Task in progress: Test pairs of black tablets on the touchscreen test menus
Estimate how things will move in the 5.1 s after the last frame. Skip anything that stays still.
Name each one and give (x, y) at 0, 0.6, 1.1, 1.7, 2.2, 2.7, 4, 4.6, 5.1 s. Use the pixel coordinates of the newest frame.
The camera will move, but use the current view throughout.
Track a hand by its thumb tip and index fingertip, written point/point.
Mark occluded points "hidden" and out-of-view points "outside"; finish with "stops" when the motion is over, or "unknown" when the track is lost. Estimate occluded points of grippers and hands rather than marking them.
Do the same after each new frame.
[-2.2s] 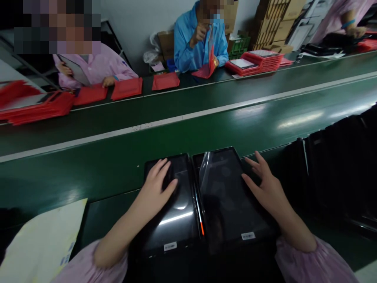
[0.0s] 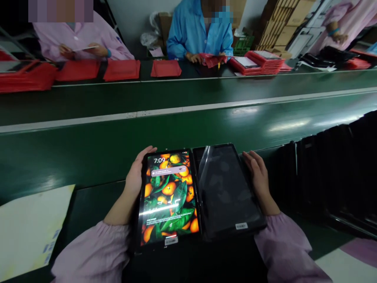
left hand: (144, 152)/(151, 146) (155, 177)/(135, 160) (135, 191)/(132, 179) (146, 209)/(138, 190) (151, 208)/(132, 190) (159, 227)/(134, 194) (160, 215)/(164, 195) (148, 209)/(147, 187) (152, 222)/(131, 192)
right hand: (251, 157)/(246, 152) (246, 192)/(238, 204) (255, 178)/(250, 190) (249, 206)/(256, 226) (251, 206)/(255, 226) (254, 205)/(258, 227) (255, 202)/(251, 220) (251, 206)/(253, 225) (241, 218)/(241, 234)

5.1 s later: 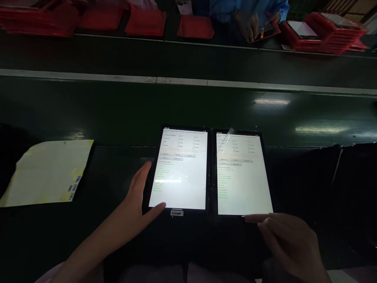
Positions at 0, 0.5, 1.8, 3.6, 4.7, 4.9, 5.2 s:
left hand: (162, 193)/(145, 160) (164, 184)/(146, 157) (154, 195)/(145, 161) (139, 162)/(143, 169) (143, 158)/(146, 161) (145, 154)/(150, 156) (148, 147)/(146, 160)
right hand: (261, 217)/(255, 232) (266, 223)/(262, 240) (238, 222)/(240, 239) (243, 180)/(237, 196) (262, 164)/(253, 177) (255, 164)/(243, 173) (199, 164)/(194, 161)

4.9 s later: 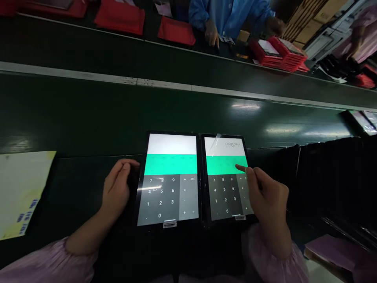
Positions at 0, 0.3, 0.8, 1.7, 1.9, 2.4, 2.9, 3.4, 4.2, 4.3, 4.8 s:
left hand: (130, 163)/(136, 165) (133, 155)/(131, 171) (108, 176)/(127, 185) (121, 185)/(146, 179) (121, 182)/(145, 178) (116, 177)/(140, 174) (123, 164)/(145, 152) (129, 164)/(150, 150) (123, 163)/(146, 156) (122, 164)/(146, 158) (133, 167)/(155, 162)
right hand: (242, 167)/(231, 175) (191, 171)/(185, 167) (185, 166)/(181, 170) (184, 168)/(180, 165) (187, 166)/(185, 175) (224, 156)/(216, 161) (236, 155)/(225, 156) (237, 158)/(226, 155) (217, 174)/(204, 179) (215, 174)/(205, 180) (239, 160)/(225, 162)

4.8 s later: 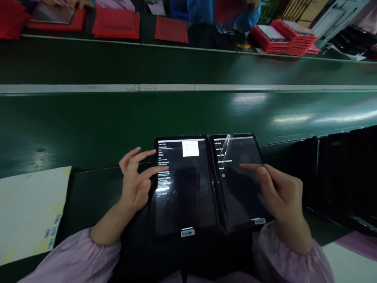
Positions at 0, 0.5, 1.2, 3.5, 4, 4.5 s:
left hand: (146, 179)/(166, 169) (133, 163)/(160, 154) (138, 168)/(162, 152) unknown
right hand: (256, 164)/(239, 164) (247, 146)/(236, 152) (254, 158)/(238, 162) unknown

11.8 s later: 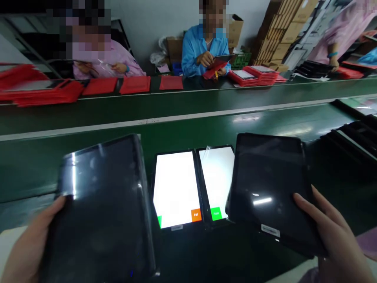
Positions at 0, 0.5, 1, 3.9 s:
black tablet in black tray: (272, 191) (231, 180) (230, 182) (225, 171)
right hand: (292, 189)/(294, 169) (246, 171)/(242, 164) (229, 155)/(234, 142) (244, 155)/(233, 151)

